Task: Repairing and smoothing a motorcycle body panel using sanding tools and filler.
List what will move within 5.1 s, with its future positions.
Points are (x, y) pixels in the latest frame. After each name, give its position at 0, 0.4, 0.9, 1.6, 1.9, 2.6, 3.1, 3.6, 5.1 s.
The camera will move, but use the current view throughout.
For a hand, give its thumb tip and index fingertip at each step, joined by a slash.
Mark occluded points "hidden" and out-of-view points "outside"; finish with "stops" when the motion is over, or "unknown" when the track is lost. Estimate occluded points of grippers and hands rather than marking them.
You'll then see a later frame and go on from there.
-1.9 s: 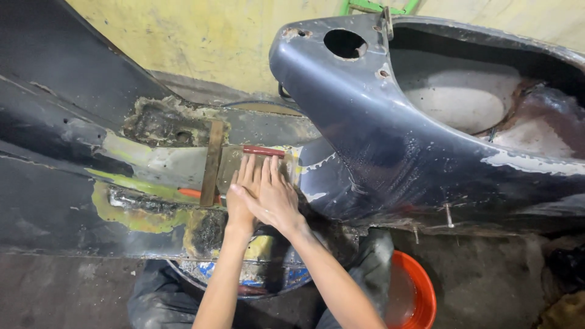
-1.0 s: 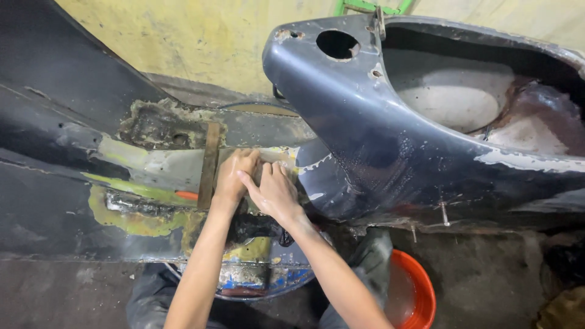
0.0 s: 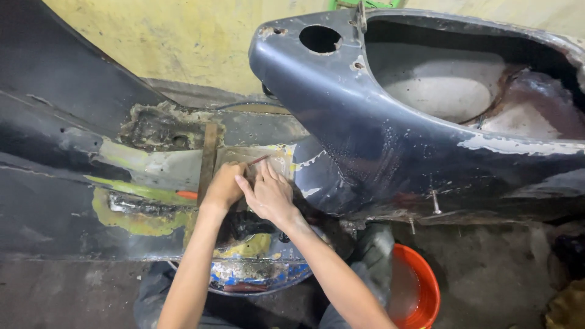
red-backed sandpaper sheet: (256, 166) (295, 183) (309, 185) (369, 189) (387, 179) (372, 171) (359, 136) (366, 133) (300, 58)
left hand: (245, 177)/(244, 175) (285, 190)/(288, 183) (286, 185)/(294, 190) (354, 203)/(358, 187) (370, 201)/(375, 179) (379, 199)/(371, 172) (348, 154)/(346, 140) (373, 146)/(370, 128) (298, 64)/(311, 26)
right hand: (239, 176)/(261, 167) (285, 206)/(307, 166) (310, 211)/(314, 190) (350, 219)/(365, 195) (369, 213)/(394, 185) (343, 203)/(378, 173) (327, 183)/(371, 142) (335, 195)/(365, 148) (288, 246)/(296, 227)

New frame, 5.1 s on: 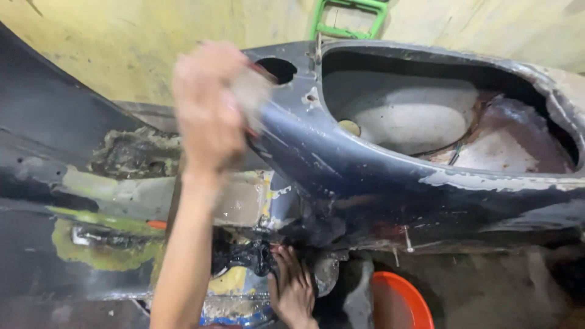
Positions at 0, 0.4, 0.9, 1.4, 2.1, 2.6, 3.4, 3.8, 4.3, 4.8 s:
red-backed sandpaper sheet: (250, 94) (267, 105) (258, 100) (315, 127) (291, 108) (376, 159) (310, 133) (360, 185) (264, 125) (298, 137)
left hand: (247, 101)/(257, 62) (263, 110)/(266, 67) (259, 109)/(263, 69) (317, 141)/(318, 100) (306, 124)/(305, 89) (377, 188)/(381, 140) (344, 165)/(323, 119) (355, 182)/(341, 147) (294, 146)/(257, 107) (316, 155)/(278, 116)
right hand: (270, 275)/(278, 254) (271, 273)/(279, 253) (271, 275)/(279, 254) (274, 275)/(280, 256) (399, 275)/(400, 272) (413, 271)/(408, 281) (417, 263)/(413, 274) (424, 260)/(417, 274) (420, 257)/(415, 272) (435, 260)/(424, 275)

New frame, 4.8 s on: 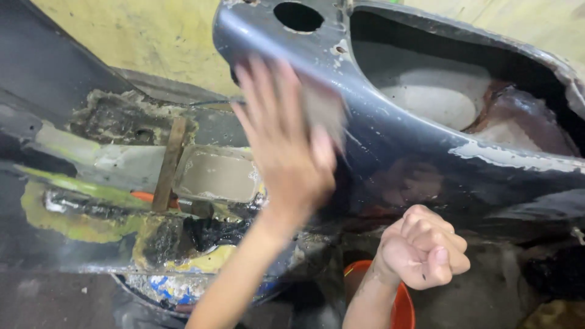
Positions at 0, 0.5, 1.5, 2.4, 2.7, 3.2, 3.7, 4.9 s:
red-backed sandpaper sheet: (311, 108) (363, 185) (334, 102) (318, 138) (271, 85) (344, 161) (355, 187) (381, 102)
left hand: (325, 131)/(293, 80) (376, 193)/(378, 162) (361, 139)/(338, 85) (327, 145)/(315, 111) (311, 123)/(275, 74) (356, 174)/(344, 136) (376, 200)/(373, 172) (406, 151)/(402, 104)

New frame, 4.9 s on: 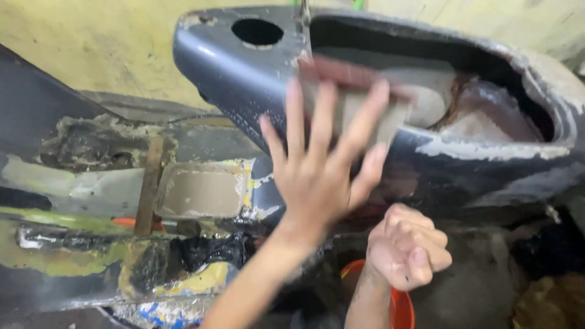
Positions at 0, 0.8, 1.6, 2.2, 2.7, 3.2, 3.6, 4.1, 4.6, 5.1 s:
red-backed sandpaper sheet: (352, 102) (354, 120) (343, 149) (428, 141) (449, 100) (451, 111) (555, 131) (542, 167) (529, 186) (496, 195)
left hand: (381, 149)/(373, 103) (382, 170)/(379, 129) (362, 182)/(363, 147) (421, 191)/(453, 156) (421, 168)/(450, 137) (394, 134)/(364, 78) (367, 101)/(336, 97) (367, 102)/(337, 98) (361, 99)/(331, 100) (358, 95)/(329, 96)
right hand: (415, 248)/(402, 258) (416, 253)/(403, 265) (421, 246)/(408, 258) (413, 244)/(398, 251) (418, 157)/(433, 135) (430, 129)/(441, 89) (509, 157)/(506, 113) (462, 203)/(525, 166) (451, 205)/(500, 174) (450, 216)/(494, 186)

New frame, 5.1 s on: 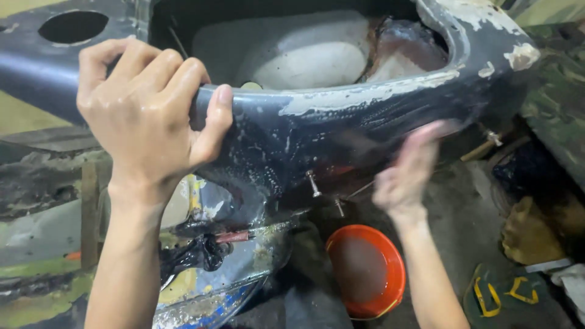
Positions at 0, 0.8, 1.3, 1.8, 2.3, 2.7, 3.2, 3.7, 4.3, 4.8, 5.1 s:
red-backed sandpaper sheet: (425, 142) (457, 117) (395, 139) (427, 128) (410, 113) (352, 158) (397, 130) (360, 146) (438, 115) (369, 168) (339, 172)
left hand: (224, 80)/(200, 89) (217, 84)/(193, 90) (210, 77)/(183, 84) (198, 76)/(175, 83) (198, 77)/(173, 82) (194, 79)/(171, 84) (242, 105)/(209, 77) (260, 87)/(227, 92) (248, 83)/(222, 94) (249, 88)/(224, 101) (249, 88)/(226, 98)
right hand: (389, 174)/(421, 133) (406, 155)/(452, 110) (366, 169)/(398, 127) (379, 155)/(406, 121) (364, 159)/(402, 110) (332, 188)/(347, 143) (351, 171)/(377, 123) (338, 184)/(355, 134) (384, 165)/(417, 117) (344, 193)/(368, 153) (320, 204)/(333, 159)

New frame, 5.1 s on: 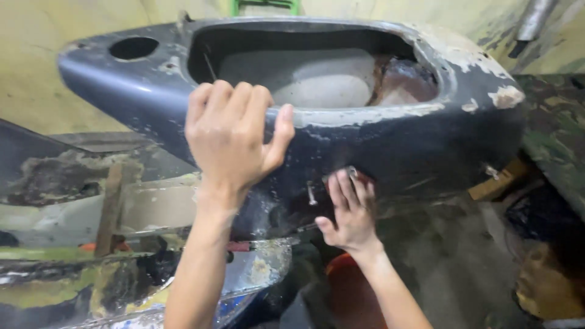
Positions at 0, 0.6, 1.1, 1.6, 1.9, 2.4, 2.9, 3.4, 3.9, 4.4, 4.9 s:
red-backed sandpaper sheet: (349, 183) (350, 106) (151, 59) (78, 52) (66, 56) (117, 59) (108, 39) (135, 70) (182, 49) (177, 54) (232, 104)
left hand: (286, 100)/(267, 107) (292, 102)/(280, 99) (247, 185)/(205, 158) (282, 214)/(248, 181) (285, 216)/(253, 185) (284, 216)/(254, 186) (280, 221)/(255, 189) (278, 221)/(251, 192) (271, 225)/(250, 196) stops
right hand: (330, 211)/(345, 171) (329, 194)/(333, 107) (160, 149)/(131, 66) (92, 127)/(79, 49) (73, 96)/(88, 56) (113, 82)/(95, 58) (109, 71)/(109, 61) (80, 124)/(101, 59) (143, 98)/(186, 61) (152, 96)/(191, 71) (207, 154)/(216, 92)

